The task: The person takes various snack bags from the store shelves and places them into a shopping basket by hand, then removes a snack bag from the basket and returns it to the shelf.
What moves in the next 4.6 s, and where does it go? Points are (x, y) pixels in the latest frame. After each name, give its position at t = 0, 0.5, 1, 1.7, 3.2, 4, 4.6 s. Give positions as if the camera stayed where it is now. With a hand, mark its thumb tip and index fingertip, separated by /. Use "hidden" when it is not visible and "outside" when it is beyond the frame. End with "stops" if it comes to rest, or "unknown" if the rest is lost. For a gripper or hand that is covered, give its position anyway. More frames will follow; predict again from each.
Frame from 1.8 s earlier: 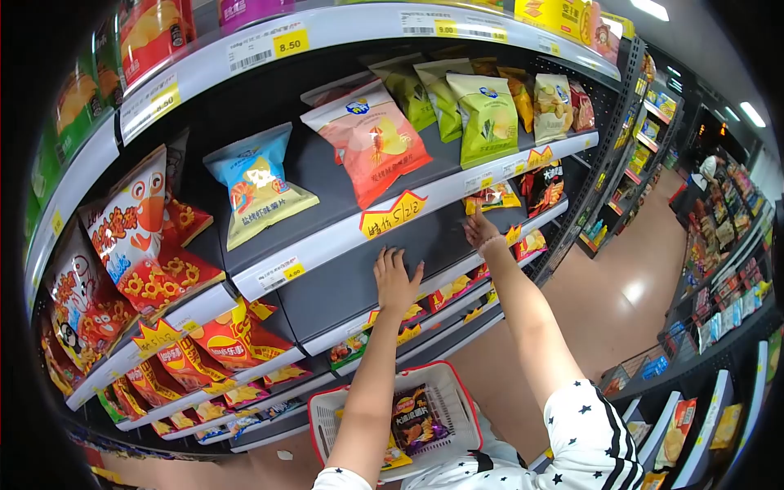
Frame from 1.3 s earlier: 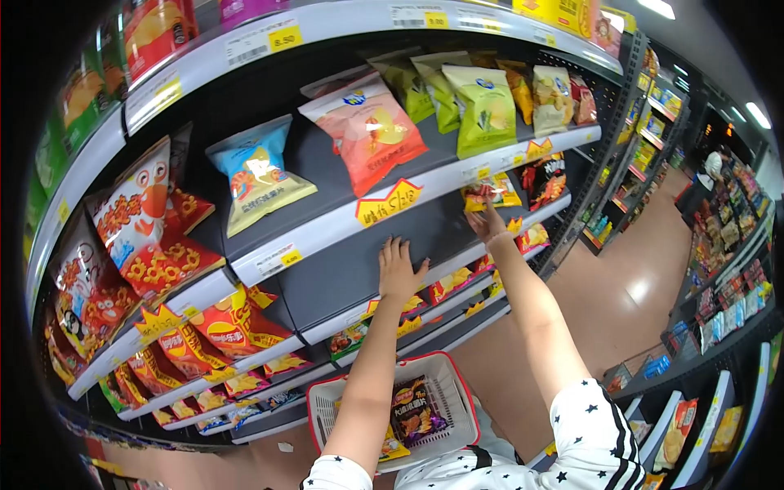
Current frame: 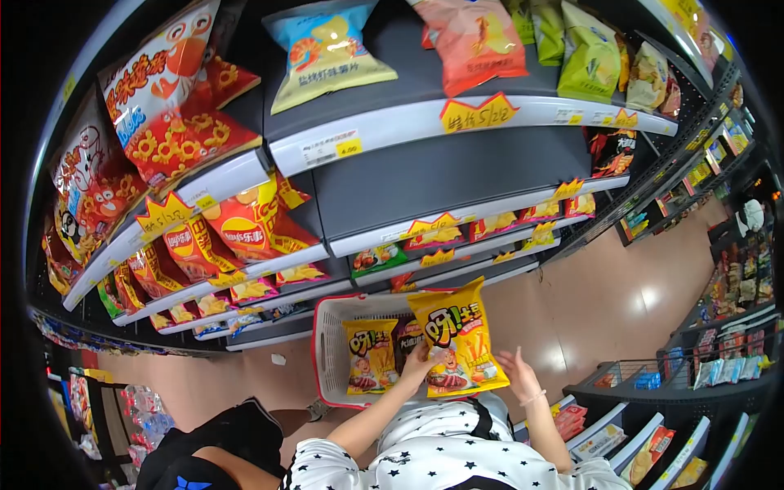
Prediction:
yellow potato snack bag: (456, 339) (424, 352) (427, 347) stops
black and red Lay's chip bag: (612, 152) (612, 152) (612, 152) (612, 152) (606, 181) (375, 357) (377, 358)
left hand: (445, 354)/(436, 340) (421, 355)/(409, 350) (427, 353)/(417, 333) (431, 367)/(434, 353) (612, 194)/(584, 171) (370, 362)/(348, 356) (364, 368)/(341, 363)
right hand: (504, 358)/(494, 358) (437, 363)/(442, 355) (434, 370)/(442, 357) (438, 375)/(444, 368) (634, 198)/(631, 200) (381, 375)/(386, 367) (382, 383)/(399, 365)

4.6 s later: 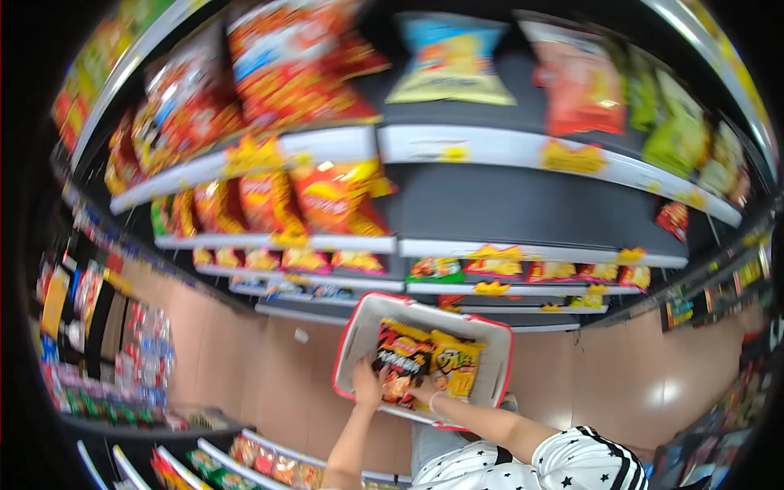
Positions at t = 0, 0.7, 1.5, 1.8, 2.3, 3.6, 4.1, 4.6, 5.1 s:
black and red Lay's chip bag: (673, 219) (673, 219) (684, 270) (578, 340) (451, 368) (441, 405) (441, 405) (460, 381) (463, 375)
left hand: (387, 369)/(367, 356) (604, 351)/(608, 336) (623, 335)/(615, 319) (527, 362)/(517, 346) (434, 389)/(418, 385) outside (434, 429)/(434, 417) (447, 383)/(433, 366) (456, 377)/(433, 372)
right hand: (398, 389)/(420, 377) (691, 247)/(693, 245) (672, 302)/(675, 295) (565, 386)/(570, 375) (456, 402)/(467, 396) (511, 429)/(516, 430) (521, 447)/(522, 449) (531, 472)/(533, 475) (550, 443)/(552, 445)

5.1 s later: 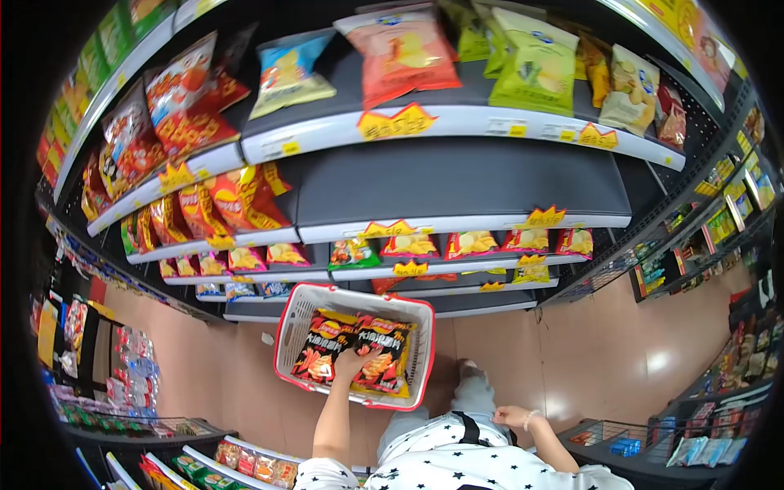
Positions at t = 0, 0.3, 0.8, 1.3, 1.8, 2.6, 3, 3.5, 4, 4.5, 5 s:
black and red Lay's chip bag: (323, 347) (323, 347) (323, 347) (323, 347) (323, 347) (330, 347) (341, 343) (477, 308) (612, 208) (607, 186) (609, 187)
black and red Lay's chip bag: (379, 352) (424, 326) (611, 213) (606, 178) stops
left hand: (378, 355)/(360, 353) (418, 348)/(402, 354) (595, 255)/(575, 223) (603, 186)/(587, 163) (545, 261)/(543, 241) (311, 339)/(303, 349) (341, 351)/(320, 345) (471, 335)/(448, 313) (607, 229)/(594, 199) (599, 205)/(588, 187) (604, 209)/(598, 186)
right hand: (490, 422)/(495, 425) (501, 359)/(501, 346) (610, 252)/(620, 231) (605, 176)/(615, 169) (636, 185)/(645, 182) (351, 361)/(357, 365) (344, 354)/(352, 356) (498, 329)/(494, 323) (608, 230)/(615, 220) (616, 196)/(616, 186) (608, 198)/(616, 189)

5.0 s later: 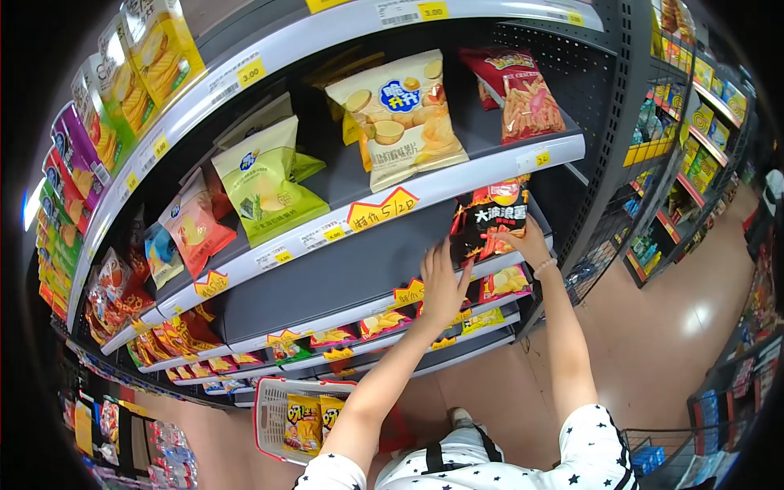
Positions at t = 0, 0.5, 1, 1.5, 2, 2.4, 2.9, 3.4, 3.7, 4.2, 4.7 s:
yellow potato snack bag: (332, 416) (340, 423) (347, 427) (322, 418) (347, 307) (389, 250) (397, 246) stops
yellow potato snack bag: (303, 424) (303, 424) (303, 424) (303, 424) (303, 424) (303, 424) (303, 424) (302, 421) (311, 423) (296, 418) (341, 314)
left hand: (469, 265)/(450, 241) (337, 431)/(331, 423) (330, 423)/(326, 427) (302, 430)/(291, 427) (334, 335)/(325, 328) (379, 234)/(369, 228) (345, 310)/(330, 297) (297, 423)/(280, 418) (296, 425)/(290, 430) (287, 431)/(283, 434) (346, 354)/(333, 345)
right hand: (496, 235)/(512, 215) (490, 344)/(497, 336) (336, 432)/(347, 421) (316, 440)/(324, 424) (371, 349)/(381, 310) (393, 232)/(409, 215) (401, 243)/(415, 217) (337, 440)/(341, 443) (315, 426)/(322, 431) (306, 434)/(316, 422) (366, 343)/(376, 315)

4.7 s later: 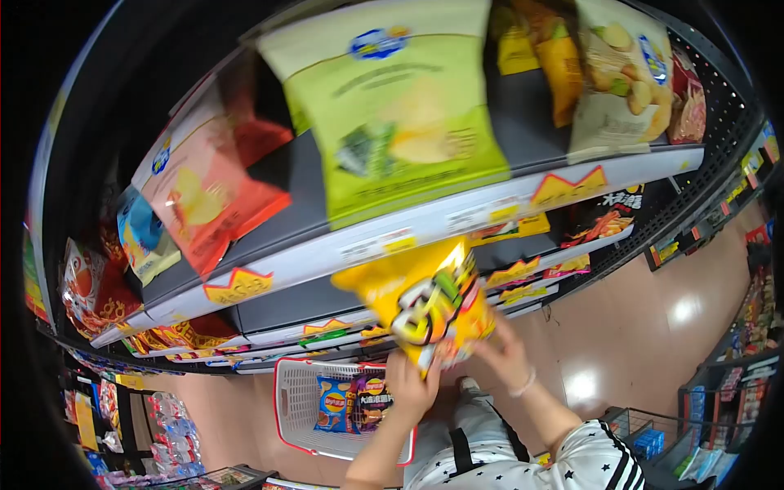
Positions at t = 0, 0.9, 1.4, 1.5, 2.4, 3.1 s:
yellow potato snack bag: (425, 304) (516, 239) (506, 234) stops
black and purple Lay's chip bag: (374, 402) (374, 402) (374, 400) (379, 402) (349, 398) (386, 244)
left hand: (438, 359)/(422, 350) (494, 276)/(470, 248) (369, 412)/(352, 404) (372, 413)/(354, 406) (338, 436)/(328, 438) (361, 247)/(344, 240)
right hand: (469, 347)/(482, 309) (534, 247)/(551, 221) (387, 408)/(387, 401) (376, 410)/(381, 407) (361, 434)/(367, 418) (393, 233)/(404, 218)

